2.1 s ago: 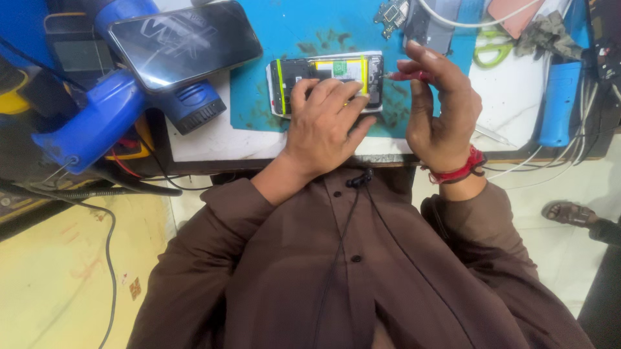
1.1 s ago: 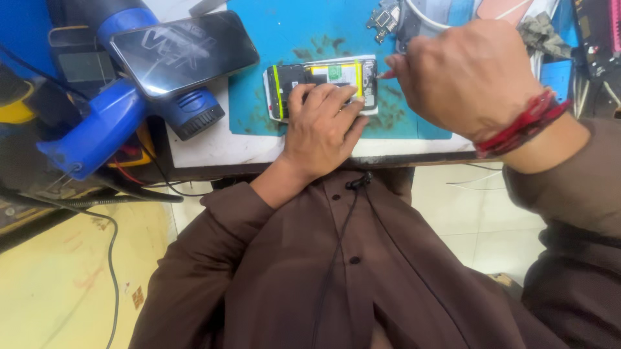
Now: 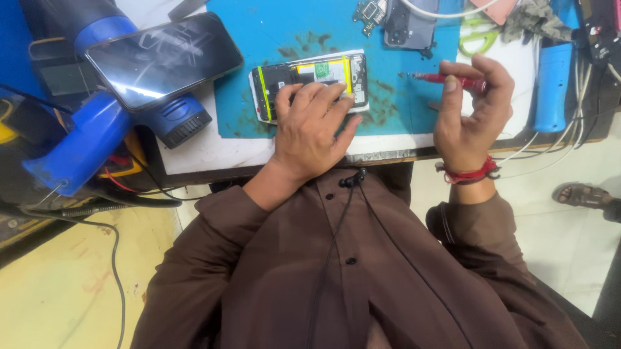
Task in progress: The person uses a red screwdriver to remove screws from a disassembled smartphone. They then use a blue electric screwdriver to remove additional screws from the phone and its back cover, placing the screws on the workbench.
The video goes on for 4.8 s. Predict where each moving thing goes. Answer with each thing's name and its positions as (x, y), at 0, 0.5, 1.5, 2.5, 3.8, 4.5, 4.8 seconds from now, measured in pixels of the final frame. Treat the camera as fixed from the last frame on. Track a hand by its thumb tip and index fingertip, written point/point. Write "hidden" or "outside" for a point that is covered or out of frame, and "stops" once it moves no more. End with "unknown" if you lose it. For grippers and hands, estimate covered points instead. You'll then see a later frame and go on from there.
red screwdriver: (446, 80) (417, 100) (404, 114) (395, 73) (365, 67) (367, 67) (449, 26)
left hand: (358, 121)/(349, 99) (361, 127)/(358, 112) (352, 121)/(349, 115) (356, 121)/(345, 101) stops
right hand: (452, 85)/(477, 63) (435, 88)/(452, 64) (409, 116)/(440, 92) (401, 76)/(419, 49) (366, 60)/(408, 54) (370, 57)/(415, 65) (436, 28)/(437, 24)

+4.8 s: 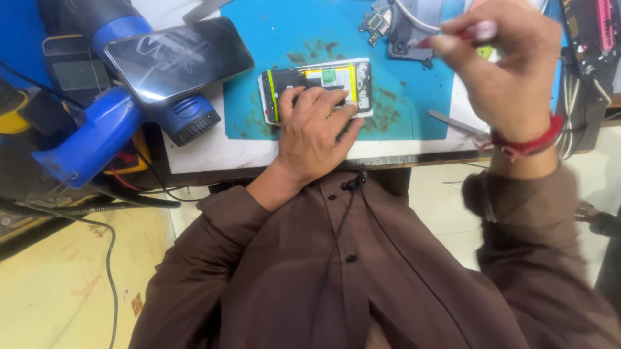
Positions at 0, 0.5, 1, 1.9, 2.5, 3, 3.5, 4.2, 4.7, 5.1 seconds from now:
red screwdriver: (456, 37) (455, 79) (417, 101) (410, 88) (381, 56) (376, 57) (374, 58) (432, 34) (441, 99) (410, 121)
left hand: (359, 123)/(353, 108) (359, 123)/(354, 107) (365, 129)/(363, 118) (364, 131)/(352, 102) (358, 124)/(352, 102) (356, 122)/(353, 101) (357, 122)/(354, 101) (356, 124)/(353, 104) (361, 123)/(355, 103) (359, 125)/(355, 120)
right hand: (443, 38)/(445, 35) (460, 79)/(489, 62) (428, 91)/(452, 65) (414, 96)/(438, 71) (384, 56)/(391, 33) (388, 42)/(422, 47) (379, 49)/(418, 52) (424, 34)/(435, 28) (444, 101)/(467, 84) (418, 122)/(435, 105)

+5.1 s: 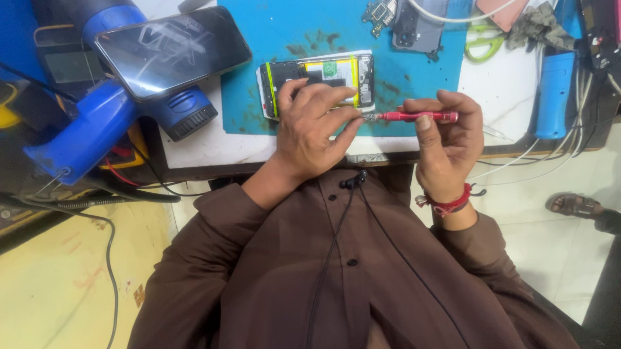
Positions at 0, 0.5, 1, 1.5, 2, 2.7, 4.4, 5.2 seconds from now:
red screwdriver: (412, 116) (408, 121) (404, 117) (396, 107) (384, 102) (376, 104) hidden hidden
opened smartphone with green bands: (316, 84) (316, 84) (316, 84) (316, 84) (316, 84) (316, 84) (316, 84) (321, 72)
left hand: (359, 121)/(355, 116) (359, 125)/(355, 120) (360, 125)/(355, 111) (360, 121)/(351, 98) (358, 119)/(350, 98) (358, 120)/(352, 100) (362, 127)/(355, 110) (298, 138)/(289, 128)
right hand: (422, 118)/(439, 99) (413, 125)/(431, 104) (406, 124)/(431, 97) (398, 111)/(417, 90) (387, 109)/(406, 97) (382, 121)/(396, 107) outside (334, 97)/(335, 64)

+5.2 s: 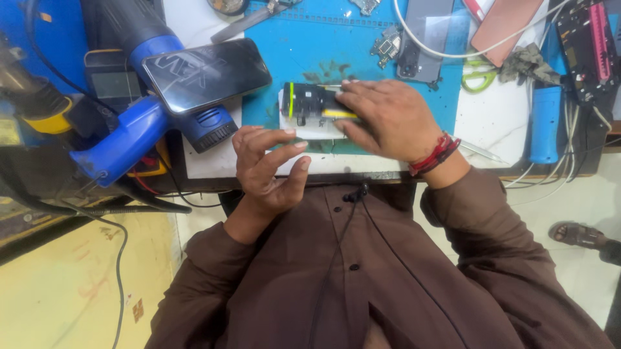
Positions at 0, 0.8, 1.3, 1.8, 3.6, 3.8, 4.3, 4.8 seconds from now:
opened smartphone with green bands: (330, 102) (325, 113) (324, 109) (327, 112) (317, 120) (310, 109) (281, 75) (280, 79)
white charging cable: (456, 56) (456, 56) (456, 56) (456, 56) (456, 56) (448, 76) (442, 106) (438, 107)
left hand: (308, 156)/(301, 146) (277, 76)/(345, 76) (277, 78)/(346, 77) (282, 78)/(345, 74) (272, 85)/(343, 100) (259, 77)/(334, 89) (215, 56)/(293, 33) (212, 72)/(295, 54)
right hand: (340, 123)/(343, 95) (362, 119)/(342, 123) (376, 137)/(381, 122) (350, 159)/(356, 135) unknown

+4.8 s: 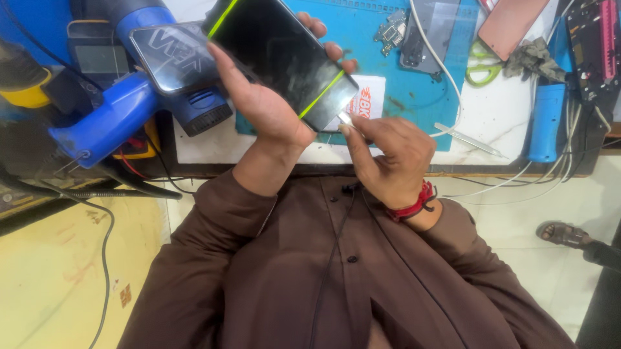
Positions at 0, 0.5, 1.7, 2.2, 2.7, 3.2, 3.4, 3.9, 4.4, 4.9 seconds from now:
opened smartphone with green bands: (281, 56) (290, 57) (306, 62) (312, 64) (373, 41) (335, 105) (338, 105) (338, 100) (337, 103) (339, 107)
white charging cable: (457, 92) (455, 94) (444, 81) (445, 81) (429, 46) (455, 111) stops
blue electric screwdriver: (546, 122) (546, 122) (546, 122) (546, 122) (546, 122) (546, 122) (546, 122) (546, 122) (545, 117) (587, 192)
left hand: (207, 44)/(300, 28) (224, 44)/(308, 32) (246, 40)/(332, 35) (245, 47)/(344, 48) (273, 93)/(276, 48) (313, 139)/(281, 80) (317, 139)/(284, 67) (320, 131)/(289, 64) (313, 136)/(284, 67) (313, 139)/(284, 70)
right hand: (349, 127)/(354, 118) (345, 140)/(362, 120) (377, 141)/(381, 136) (370, 121)/(389, 93) (403, 89)/(405, 78) (355, 139)/(365, 116) (358, 134)/(376, 103) (410, 118)/(430, 96) (531, 138)/(558, 127) (563, 205)/(572, 201)

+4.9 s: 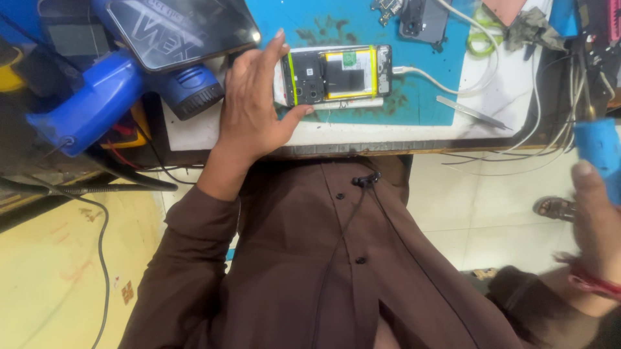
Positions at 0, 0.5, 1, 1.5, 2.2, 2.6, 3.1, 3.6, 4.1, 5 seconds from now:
opened smartphone with green bands: (336, 75) (339, 66) (344, 64) (344, 65) stops
blue electric screwdriver: (600, 155) (362, 145) (348, 155) (349, 156) (348, 159) (350, 163) (354, 164) (359, 170) (366, 178) (361, 173)
white printed box: (340, 105) (360, 88) (365, 86) stops
left hand: (310, 112)/(275, 34) (318, 119)/(274, 49) (320, 120)/(272, 50) (320, 121)/(270, 48) (320, 122)/(266, 46) (321, 122)/(267, 46) (323, 123)/(270, 48) stops
right hand: (572, 171)/(581, 166) (353, 152)/(375, 126) (343, 159)/(360, 136) (343, 160)/(359, 138) (342, 164)/(358, 141) (344, 167)/(361, 145) (347, 170)/(365, 147) (351, 176)/(369, 153) (356, 185)/(376, 163) (353, 180)/(372, 157)

